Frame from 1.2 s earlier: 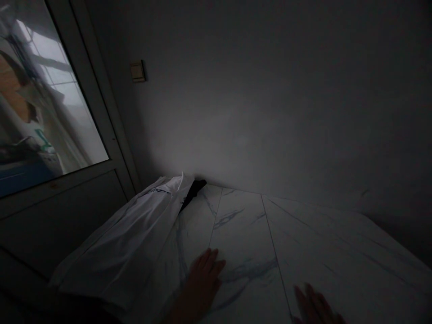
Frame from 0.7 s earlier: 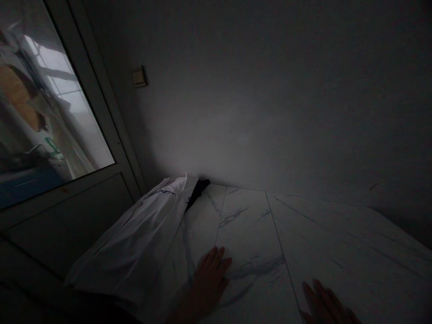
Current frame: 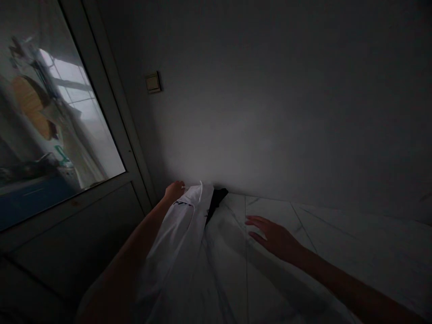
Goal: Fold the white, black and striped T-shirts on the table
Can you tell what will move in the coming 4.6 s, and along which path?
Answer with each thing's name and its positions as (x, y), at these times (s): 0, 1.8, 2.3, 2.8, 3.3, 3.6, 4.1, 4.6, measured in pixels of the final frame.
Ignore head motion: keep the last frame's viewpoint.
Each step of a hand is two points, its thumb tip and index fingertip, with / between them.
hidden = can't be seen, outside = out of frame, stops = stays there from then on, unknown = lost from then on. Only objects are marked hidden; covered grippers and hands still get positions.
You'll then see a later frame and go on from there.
white T-shirt with dark lettering: (172, 248) outside outside hidden (361, 304) (350, 300) (361, 304) (381, 309)
left hand: (183, 188)/(185, 187) (194, 290)/(184, 277) outside/(256, 322) (280, 217)/(285, 211) (296, 226)/(313, 225) (304, 221)/(304, 221) (297, 216)/(304, 223) (304, 216)/(311, 223)
right hand: (250, 231)/(245, 224) outside outside (372, 228)/(376, 223) (325, 236)/(319, 218) (332, 223)/(328, 223) (334, 230)/(329, 225) (322, 238)/(309, 220)

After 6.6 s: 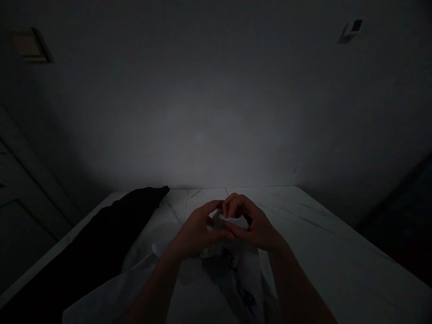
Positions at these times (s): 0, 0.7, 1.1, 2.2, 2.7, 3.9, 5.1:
white T-shirt with dark lettering: (213, 288) (210, 287) (213, 284) (214, 287) (212, 283) (216, 285) (210, 278)
left hand: (231, 231)/(230, 208) (222, 224)/(225, 211) (200, 209)/(211, 214) (206, 208)/(208, 208) (216, 207)/(208, 207) (213, 209)/(220, 205) (166, 182)/(166, 179)
right hand: (227, 223)/(232, 218) (236, 212)/(233, 225) (228, 223)/(228, 209) (221, 218)/(222, 217) (224, 208)/(225, 211) (239, 213)/(235, 214) (263, 160)/(259, 165)

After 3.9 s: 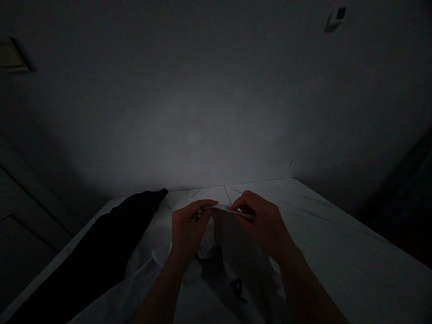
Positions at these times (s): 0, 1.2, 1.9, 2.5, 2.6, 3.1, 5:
white T-shirt with dark lettering: (216, 286) (209, 279) (207, 299) (182, 172) (183, 166) (190, 148) (221, 311)
left hand: (210, 208)/(217, 204) (159, 185)/(159, 183) (125, 172)/(134, 180) (101, 11)/(94, 11) (107, 29)/(96, 24) (116, 45)/(112, 58) (128, 143)/(134, 153)
right hand: (236, 211)/(232, 213) (256, 156)/(252, 160) (273, 124)/(268, 135) (254, 34)/(251, 44) (252, 39)/(248, 51) (252, 48)/(253, 65) (294, 119)/(301, 132)

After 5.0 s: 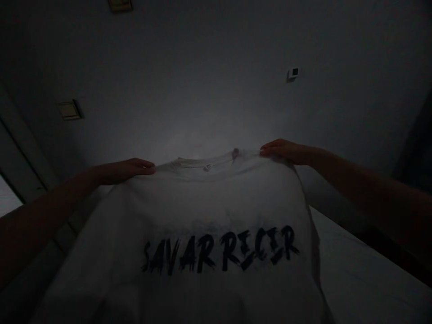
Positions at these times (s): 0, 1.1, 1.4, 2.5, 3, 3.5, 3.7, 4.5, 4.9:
white T-shirt with dark lettering: (213, 274) (221, 278) (221, 282) (220, 283) (217, 283) (210, 282) (203, 278) (200, 279) (207, 275)
left hand: (155, 171)/(156, 175) (188, 204)/(185, 207) (186, 204)/(185, 203) (191, 237)/(193, 228) (165, 272)/(165, 258) (260, 247)/(265, 238) (270, 245)/(272, 235) (275, 250)/(275, 239) (286, 304)/(284, 279)
right hand: (258, 152)/(265, 158) (234, 198)/(237, 199) (234, 198)/(236, 198) (235, 226)/(234, 217) (265, 239)/(269, 234) (272, 239)/(273, 241) (276, 238)/(273, 240) outside (274, 269)/(270, 255)

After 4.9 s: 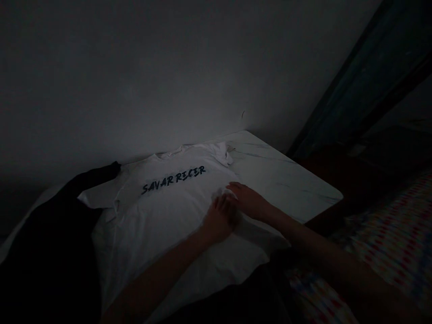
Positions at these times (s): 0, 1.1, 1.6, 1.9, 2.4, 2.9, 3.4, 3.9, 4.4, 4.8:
white T-shirt with dark lettering: (179, 216) (190, 219) (193, 215) (193, 215) (193, 215) (193, 215) (193, 215) (193, 215) (193, 215) (183, 207)
left hand: (238, 220)/(238, 204) (117, 276)/(120, 259) (175, 243)/(174, 226) (168, 257)/(166, 236) (177, 213)/(176, 199) (172, 197)/(169, 187) (160, 182)/(155, 176) (148, 168)/(145, 162) (154, 166)/(153, 160) (216, 156)/(216, 149)
right hand: (231, 199)/(227, 190) (194, 236)/(192, 217) (219, 228)/(215, 209) (220, 232)/(216, 212) (187, 214)/(183, 201) (195, 191)/(193, 182) (195, 168)/(195, 161) (197, 155)/(198, 149) (208, 146)/(208, 142) (233, 145)/(236, 149)

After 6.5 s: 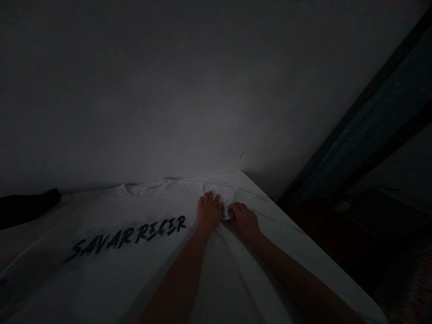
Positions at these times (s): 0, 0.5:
left hand: (221, 203)/(218, 195) (227, 210)/(218, 195)
right hand: (234, 215)/(229, 210) (243, 214)/(239, 215)

